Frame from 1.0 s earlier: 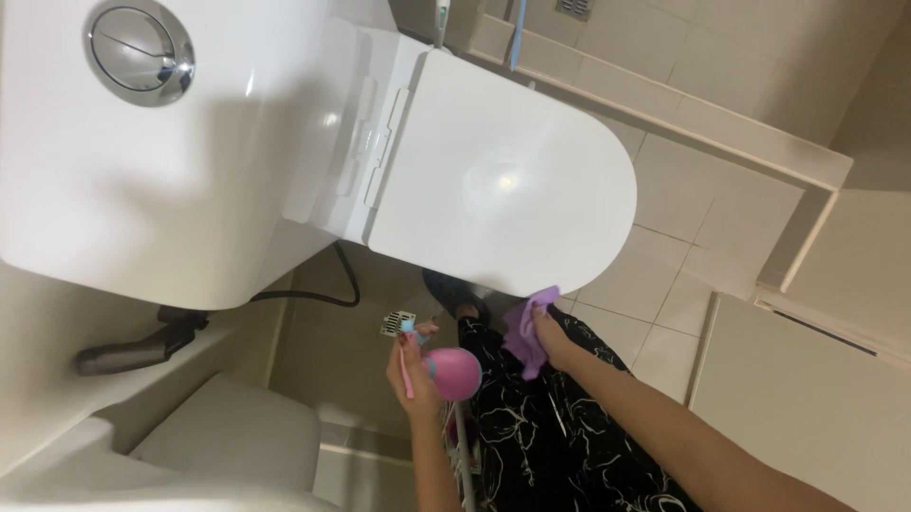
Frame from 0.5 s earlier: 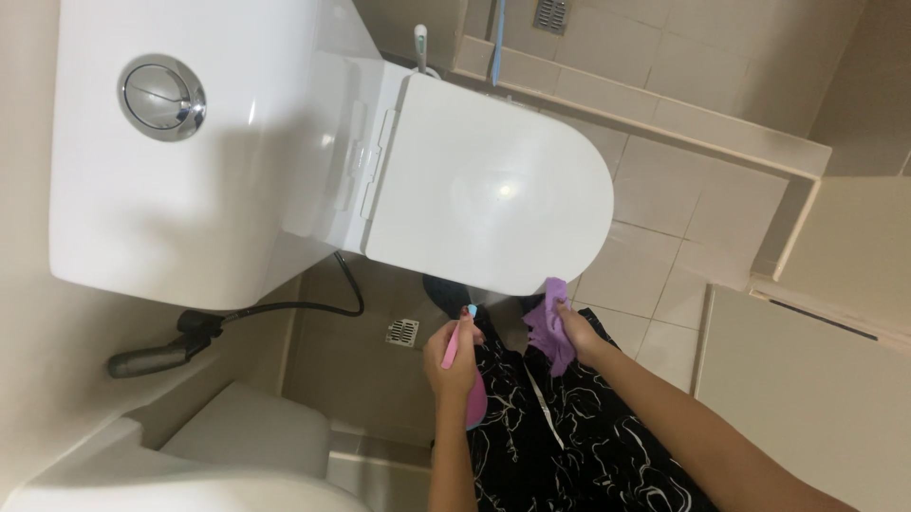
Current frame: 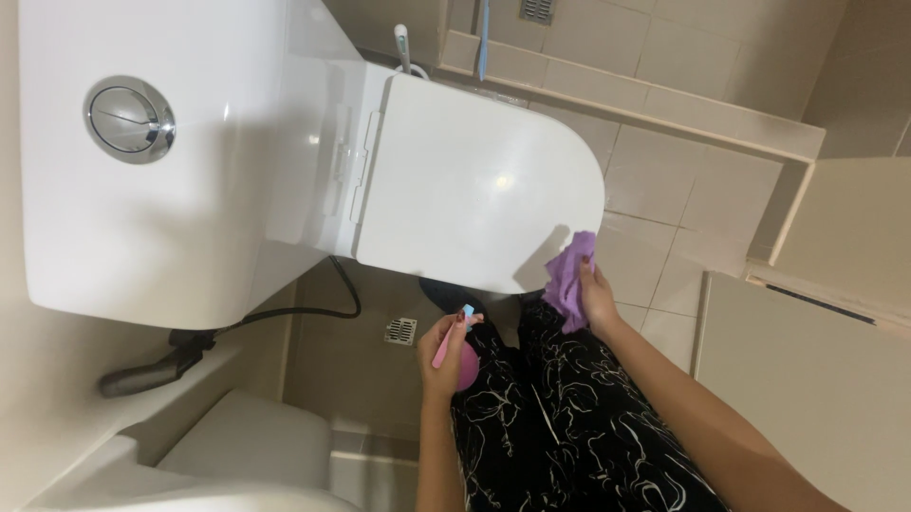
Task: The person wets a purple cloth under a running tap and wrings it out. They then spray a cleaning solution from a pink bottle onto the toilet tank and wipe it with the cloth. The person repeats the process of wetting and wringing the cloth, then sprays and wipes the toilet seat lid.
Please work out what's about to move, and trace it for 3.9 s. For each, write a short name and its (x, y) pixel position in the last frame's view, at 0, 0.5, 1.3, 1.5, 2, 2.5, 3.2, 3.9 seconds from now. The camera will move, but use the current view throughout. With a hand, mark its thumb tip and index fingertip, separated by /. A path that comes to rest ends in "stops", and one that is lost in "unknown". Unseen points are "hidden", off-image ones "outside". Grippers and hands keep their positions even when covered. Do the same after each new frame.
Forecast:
purple cloth: (569, 280) (550, 229) (511, 197) (450, 174) (470, 267) (573, 236) (475, 174) (538, 315)
pink spray bottle: (460, 356) (463, 362) (431, 364) (426, 374) (423, 378) (426, 344) (393, 299) (398, 260)
left hand: (458, 318)/(473, 319) (459, 327)/(476, 324) (408, 346)/(423, 334) (397, 365)/(411, 353) (389, 372)/(406, 359) (378, 366)/(385, 338) (370, 304)/(360, 285) (427, 254)/(376, 241)
right hand: (585, 261)/(577, 263) (603, 245)/(580, 239) (483, 184)/(508, 149) (408, 174)/(427, 131) (441, 297)/(425, 258) (556, 211)/(592, 193) (441, 174)/(447, 134) (550, 291)/(548, 306)

